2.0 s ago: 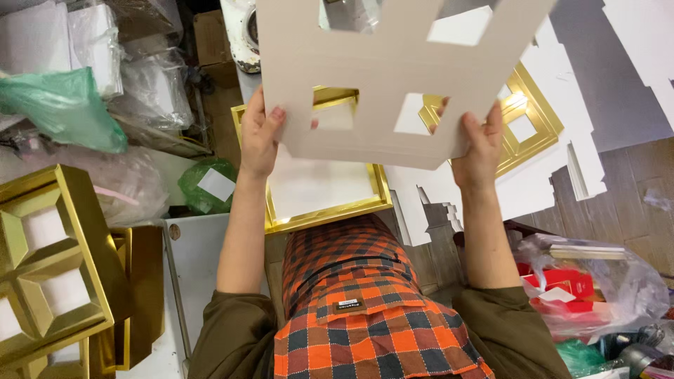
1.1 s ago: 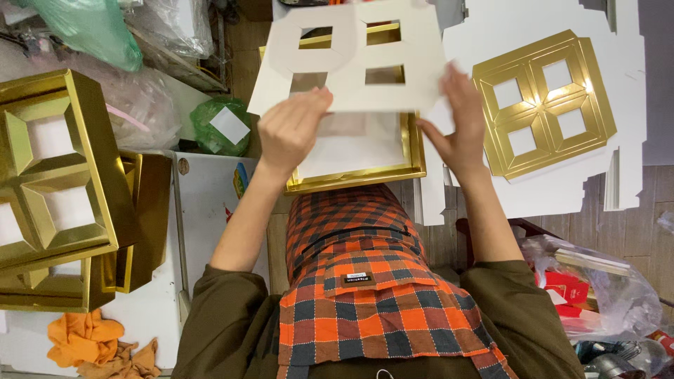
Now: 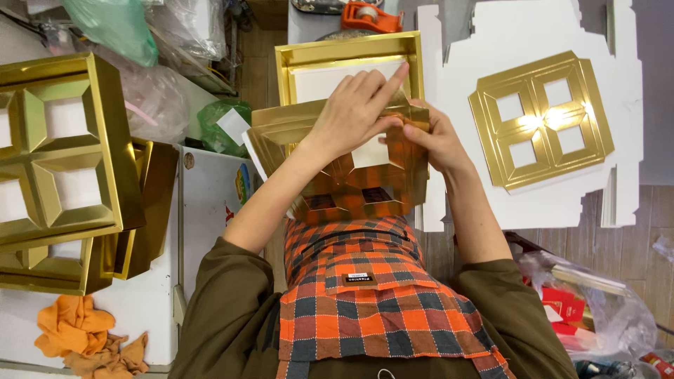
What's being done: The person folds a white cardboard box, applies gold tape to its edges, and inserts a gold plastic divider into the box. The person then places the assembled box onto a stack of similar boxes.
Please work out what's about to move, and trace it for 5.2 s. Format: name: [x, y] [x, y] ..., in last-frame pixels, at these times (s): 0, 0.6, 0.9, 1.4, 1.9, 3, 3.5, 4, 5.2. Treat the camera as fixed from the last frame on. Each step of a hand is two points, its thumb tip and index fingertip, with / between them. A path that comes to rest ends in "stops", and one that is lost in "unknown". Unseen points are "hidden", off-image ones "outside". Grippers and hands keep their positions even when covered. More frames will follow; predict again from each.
gold four-window divider insert: [343, 168] [351, 164] [356, 159] [360, 157] [388, 155] [349, 154] [375, 156] [379, 161] [347, 151]
left hand: [399, 122]/[404, 62] [402, 118]/[388, 81] [375, 111]/[361, 72] [382, 118]/[366, 94] [357, 100]/[339, 91] [406, 89]/[391, 74] [343, 114]/[349, 69] [352, 111]/[361, 76] [380, 85]/[372, 75]
right hand: [407, 129]/[397, 109] [415, 106]/[413, 85] [431, 98]/[429, 82] [390, 111]/[397, 82] [398, 115]/[382, 71] [405, 85]/[436, 46] [427, 83]/[433, 72] [375, 121]/[387, 68] [407, 90]/[430, 41]

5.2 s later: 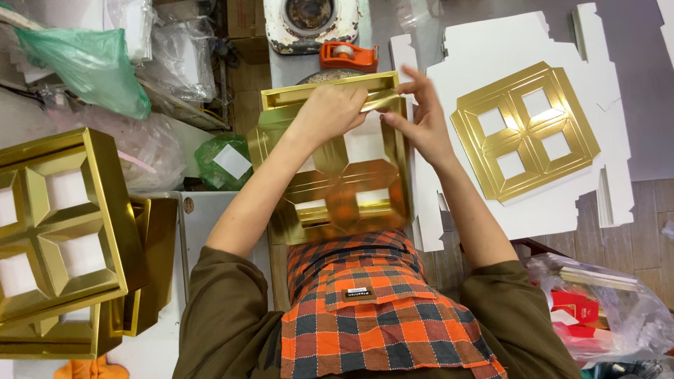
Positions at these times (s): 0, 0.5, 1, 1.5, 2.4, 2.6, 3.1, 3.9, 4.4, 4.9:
gold four-window divider insert: [337, 177] [355, 167] [367, 175] [366, 181] [337, 165] [334, 168] [333, 155] [329, 139] [335, 153] [340, 157]
left hand: [362, 111]/[353, 102] [355, 118]/[350, 79] [350, 141]/[346, 108] [342, 140]/[343, 109] [345, 106]/[345, 53] [349, 100]/[355, 81] [358, 96]/[344, 63] [368, 127]/[365, 120] [363, 115]/[344, 115] [354, 92]/[343, 32]
right hand: [386, 116]/[401, 69] [406, 102]/[414, 91] [410, 111]/[415, 94] [359, 135]/[359, 111] [376, 108]/[385, 82] [371, 110]/[386, 82] [388, 96]/[398, 84] [380, 113]/[405, 77] [362, 97]/[377, 91] [371, 92]/[367, 93]

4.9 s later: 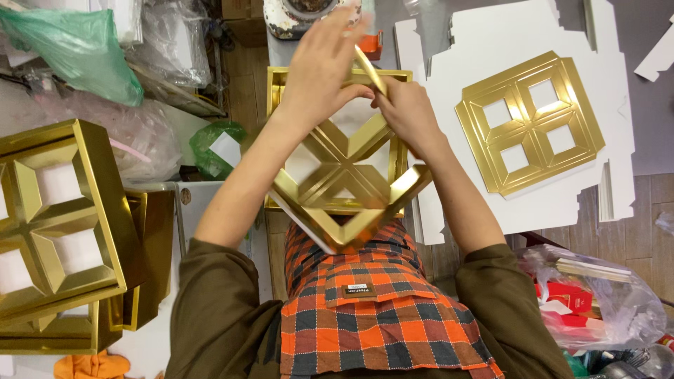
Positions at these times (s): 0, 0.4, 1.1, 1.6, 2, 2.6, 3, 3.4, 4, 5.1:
gold four-window divider insert: [345, 158] [340, 158] [345, 94] [357, 107] [368, 87] [355, 92] [312, 91] [327, 120] [337, 125] [353, 136]
left hand: [363, 94]/[354, 32] [346, 72]/[345, 67] [373, 97]/[352, 43] [381, 107]/[378, 116] [383, 99]/[329, 42] [372, 91]/[345, 48] [329, 67]/[332, 63] [380, 97]/[355, 83] [374, 90]/[351, 82] [325, 82]/[321, 40]
right hand: [378, 92]/[374, 93] [387, 102]/[381, 107] [519, 130]/[471, 80] [413, 126]/[421, 100] [410, 140]/[395, 138] [363, 186]/[362, 143] [409, 161]/[466, 133] [397, 111]/[420, 96] [407, 81]/[401, 74] [409, 75]/[403, 65]

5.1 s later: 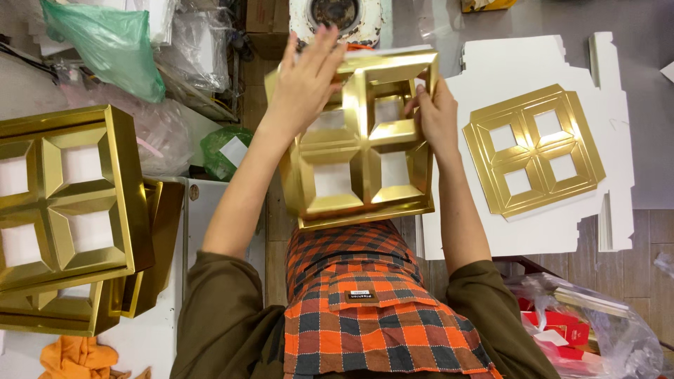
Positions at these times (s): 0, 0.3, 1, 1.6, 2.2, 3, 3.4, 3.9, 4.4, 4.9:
gold four-window divider insert: [363, 139] [373, 128] [375, 135] [371, 121] [340, 117] [351, 145] [353, 147] [364, 173] [354, 192] [359, 198]
left hand: [341, 84]/[341, 43] [343, 150]/[350, 106] [345, 139]/[342, 133] [336, 118]/[295, 73] [289, 61]/[276, 59] [302, 142]/[278, 127] [294, 142]/[276, 125] [304, 148]/[287, 114] [297, 152]/[269, 107] [307, 123]/[303, 129]
right hand: [421, 85]/[416, 75] [435, 78]/[428, 75] [434, 78]/[427, 77] [444, 76]/[437, 75] [381, 179]/[414, 128] [395, 221]/[403, 181] [400, 221]/[414, 178] [382, 120]/[392, 64] [351, 115]/[351, 105] [379, 125]/[382, 112]

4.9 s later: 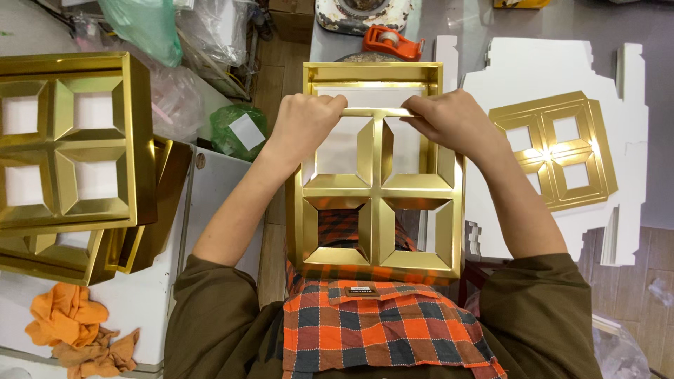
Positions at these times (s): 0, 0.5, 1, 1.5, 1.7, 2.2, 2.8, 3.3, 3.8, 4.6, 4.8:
gold four-window divider insert: [376, 192] [367, 106] [369, 88] [335, 62] [328, 95] [385, 121] [393, 112] [379, 109] [382, 114] [372, 142] [373, 145]
left hand: [334, 109]/[329, 114] [395, 109]/[370, 78] [401, 80]/[366, 58] [363, 63]/[360, 43] [369, 110]/[373, 105] [359, 133]/[371, 97] [359, 134]/[366, 83] [318, 55]/outside [350, 34]/[365, 12] [352, 94]/[349, 89] [354, 93]/[352, 84]
right hand: [406, 120]/[410, 107] [434, 79]/[441, 80] [456, 90]/[456, 90] [406, 149]/[426, 119] [441, 131]/[473, 97] [454, 103]/[461, 85] [462, 92]/[461, 76] [456, 91]/[471, 65] [455, 86]/[465, 61] [434, 107]/[456, 73] [430, 111]/[443, 86]

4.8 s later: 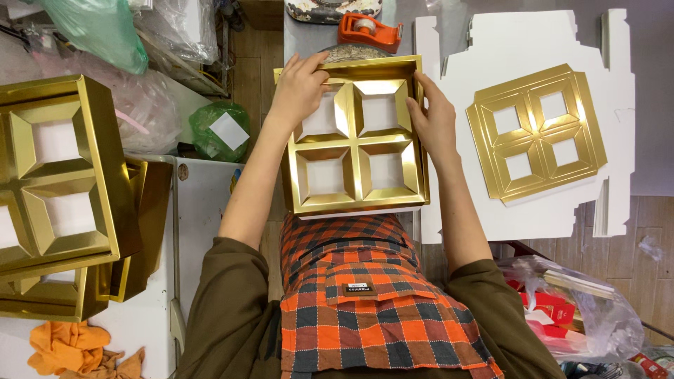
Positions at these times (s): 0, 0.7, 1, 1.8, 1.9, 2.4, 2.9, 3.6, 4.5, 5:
gold four-window divider insert: [354, 142] [353, 138] [353, 133] [349, 127] [351, 126] [351, 132] [352, 135] [351, 141] stops
left hand: [329, 89]/[325, 80] [300, 130]/[275, 113] [296, 115]/[280, 100] [312, 199]/[310, 165] [316, 200]/[310, 159] [357, 198]/[352, 130] [340, 83]/[342, 75] [335, 95]/[342, 81] [340, 89]/[339, 75] [338, 84]/[335, 77]
right hand: [408, 101]/[419, 74] [409, 176]/[419, 125] [398, 178]/[412, 125] [395, 195]/[407, 147] [397, 196]/[409, 148] [356, 190]/[356, 129] [364, 146]/[366, 135] [367, 138]/[368, 124] [360, 82]/[356, 79] [357, 81]/[352, 88]

